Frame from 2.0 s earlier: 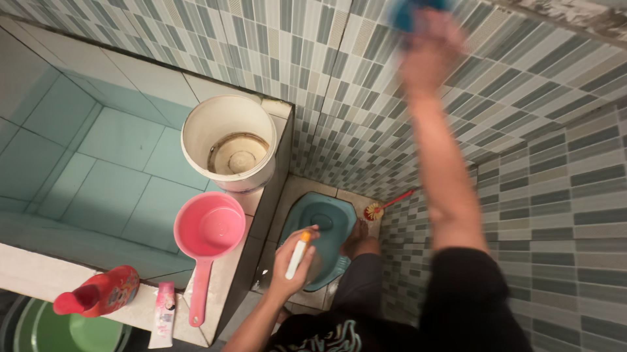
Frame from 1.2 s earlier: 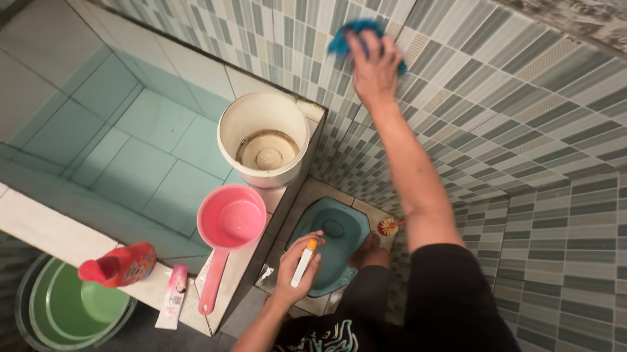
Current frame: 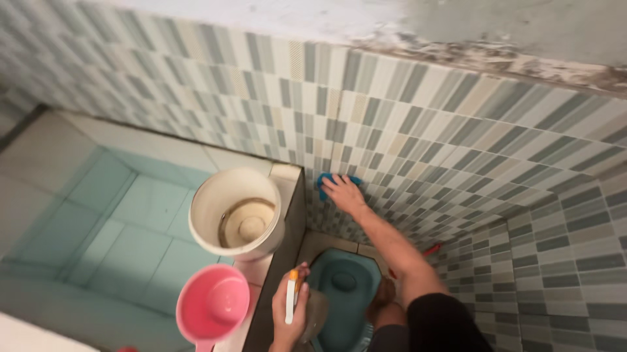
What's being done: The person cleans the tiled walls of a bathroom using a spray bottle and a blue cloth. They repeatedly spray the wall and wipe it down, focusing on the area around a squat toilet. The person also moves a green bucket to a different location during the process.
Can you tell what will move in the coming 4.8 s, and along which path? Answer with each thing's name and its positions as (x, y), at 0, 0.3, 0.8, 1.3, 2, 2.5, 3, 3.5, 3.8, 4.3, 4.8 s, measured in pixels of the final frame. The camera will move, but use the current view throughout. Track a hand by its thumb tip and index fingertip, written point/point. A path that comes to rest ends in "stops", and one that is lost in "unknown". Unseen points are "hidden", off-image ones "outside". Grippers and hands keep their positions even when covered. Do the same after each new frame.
clear spray bottle with white and orange trigger: (304, 306) (314, 305) (327, 296) (325, 297) (320, 286) (339, 275) (338, 279) (332, 285) (335, 297) (333, 303) (328, 309)
blue cloth: (335, 185) (374, 119) (329, 192) (377, 120) (347, 186) (368, 198) (456, 166) (400, 199) (390, 209) (444, 150) (349, 196)
left hand: (305, 285)/(304, 271) (315, 286)/(316, 273) (328, 280)/(327, 267) (328, 282)/(328, 269) (317, 266)/(315, 254) (323, 243)/(326, 237) (330, 247)/(330, 241) (324, 256)/(324, 249) (327, 266)/(328, 259) (329, 274)/(330, 266) (324, 286)/(324, 278)
right hand: (335, 192)/(322, 183) (376, 130)/(372, 120) (327, 203)/(315, 191) (380, 134)/(372, 124) (351, 195)/(343, 189) (368, 205)/(359, 199) (455, 174)/(458, 163) (397, 205)/(397, 196) (389, 220)/(391, 207) (435, 164)/(450, 152) (349, 200)/(337, 191)

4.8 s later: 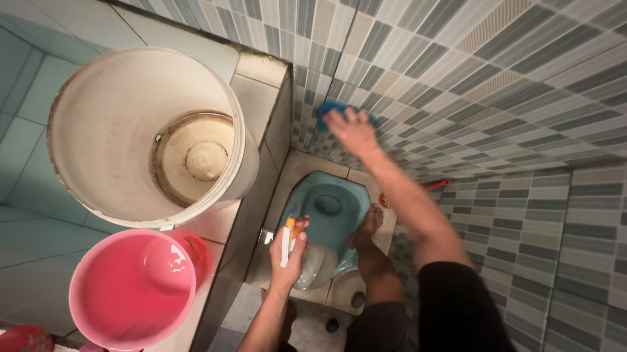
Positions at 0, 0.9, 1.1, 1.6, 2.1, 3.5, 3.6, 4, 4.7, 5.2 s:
clear spray bottle with white and orange trigger: (307, 260) (305, 257) (311, 254) (318, 245) (320, 243) (319, 238) (317, 238) (320, 239) (318, 237) (313, 242)
blue cloth: (340, 116) (350, 140) (400, 121) (325, 122) (450, 127) (322, 136) (324, 138) (398, 167) (373, 162) (316, 149)
left hand: (303, 234)/(303, 222) (303, 232)/(303, 222) (304, 230)/(304, 220) (313, 223)/(312, 214) (316, 221)/(315, 213) (312, 217)/(310, 210) (313, 218)/(312, 210) (315, 217)/(313, 210) (313, 219)/(311, 211) (308, 224)/(307, 216)
right hand: (340, 121)/(324, 109) (348, 150)/(339, 138) (399, 133)/(399, 120) (325, 132)/(317, 119) (443, 131)/(451, 122) (330, 136)/(330, 133) (335, 138)/(331, 137) (383, 158)/(379, 155) (370, 151)/(367, 148) (313, 142)/(311, 142)

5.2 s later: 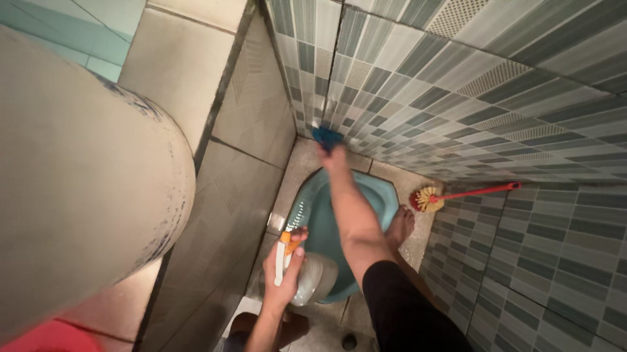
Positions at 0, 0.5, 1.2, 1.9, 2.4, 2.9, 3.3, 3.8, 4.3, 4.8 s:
clear spray bottle with white and orange trigger: (306, 273) (309, 287) (298, 334) outside outside outside outside outside outside outside
blue cloth: (328, 138) (383, 141) (338, 116) (321, 64) (569, 48) (401, 100) outside hidden (315, 50) hidden
left hand: (300, 249)/(300, 237) (306, 260)/(305, 247) (296, 299)/(298, 280) (293, 335)/(294, 316) (292, 333)/(297, 309) (294, 319)/(300, 290) (276, 339)/(283, 306) outside outside outside
right hand: (325, 130)/(323, 129) (397, 134)/(390, 132) (346, 113)/(336, 109) (337, 86)/(326, 77) (523, 62)/(612, 38) (403, 123)/(373, 101) outside unknown

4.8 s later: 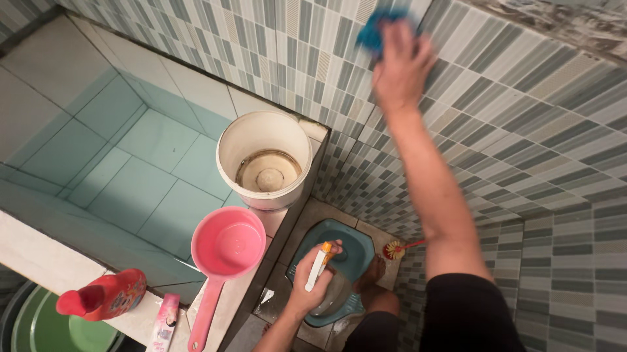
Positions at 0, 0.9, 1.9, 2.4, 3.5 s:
clear spray bottle with white and orange trigger: (325, 285) (328, 284) (346, 279) (328, 281) (329, 296)
blue cloth: (384, 30) (429, 64) (548, 121) (347, 146) (508, 77)
left hand: (326, 271)/(336, 250) (328, 270)/(337, 249) (344, 265)/(357, 248) (326, 275)/(337, 252) (328, 285)/(339, 263)
right hand: (384, 65)/(387, 30) (427, 93)/(427, 65) (528, 131)/(555, 120) (353, 144)/(348, 142) (471, 90)/(511, 86)

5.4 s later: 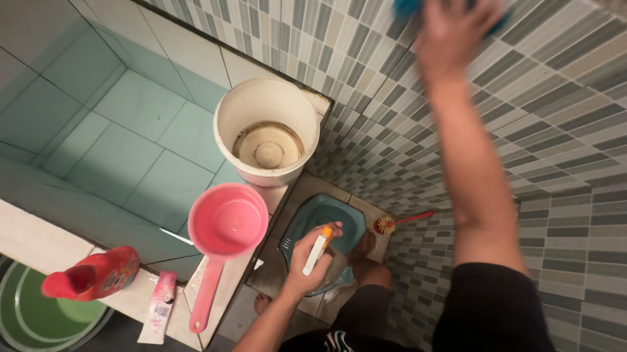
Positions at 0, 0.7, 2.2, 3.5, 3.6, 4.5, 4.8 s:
clear spray bottle with white and orange trigger: (323, 264) (327, 252) (342, 235) (320, 313) (313, 331) outside outside
blue cloth: (446, 10) (342, 146) (396, 185) (364, 269) (359, 277) (362, 298) (372, 306)
left hand: (324, 253)/(336, 233) (326, 247)/(333, 227) (339, 231)/(345, 214) (327, 305)/(344, 281) (323, 318)/(340, 291) outside/(342, 329) outside
right hand: (439, 21)/outside (339, 153)/(334, 145) (398, 175)/(394, 171) (367, 254)/(364, 252) (359, 264)/(354, 262) (361, 289)/(354, 284) (373, 297)/(367, 290)

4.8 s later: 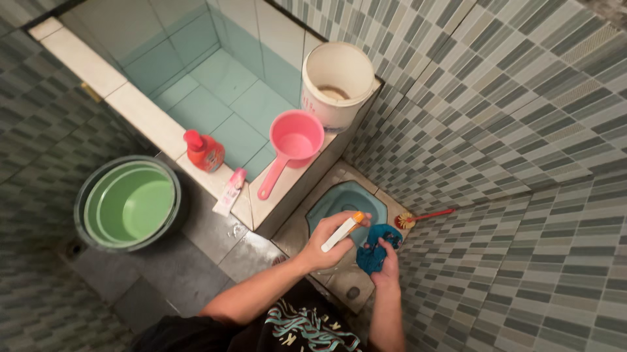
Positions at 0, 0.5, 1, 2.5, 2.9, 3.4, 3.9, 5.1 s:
clear spray bottle with white and orange trigger: (337, 246) (304, 268) (165, 281) (129, 268) (122, 251) (105, 242) (86, 215) (98, 208)
blue cloth: (377, 247) (344, 250) (257, 242) (111, 224) (116, 208) (91, 208) (74, 191) (93, 183)
left hand: (346, 241)/(366, 218) (313, 253)/(330, 234) (169, 262)/(166, 235) (120, 248)/(120, 232) (119, 235)/(123, 217) (108, 225)/(110, 216) (87, 207)/(90, 197) (97, 202)/(104, 194)
right hand: (380, 239)/(375, 235) (340, 249)/(335, 242) (254, 235)/(247, 237) (129, 221)/(124, 217) (131, 199)/(121, 200) (130, 199)/(120, 196) (145, 237)/(152, 244) (160, 239)/(169, 238)

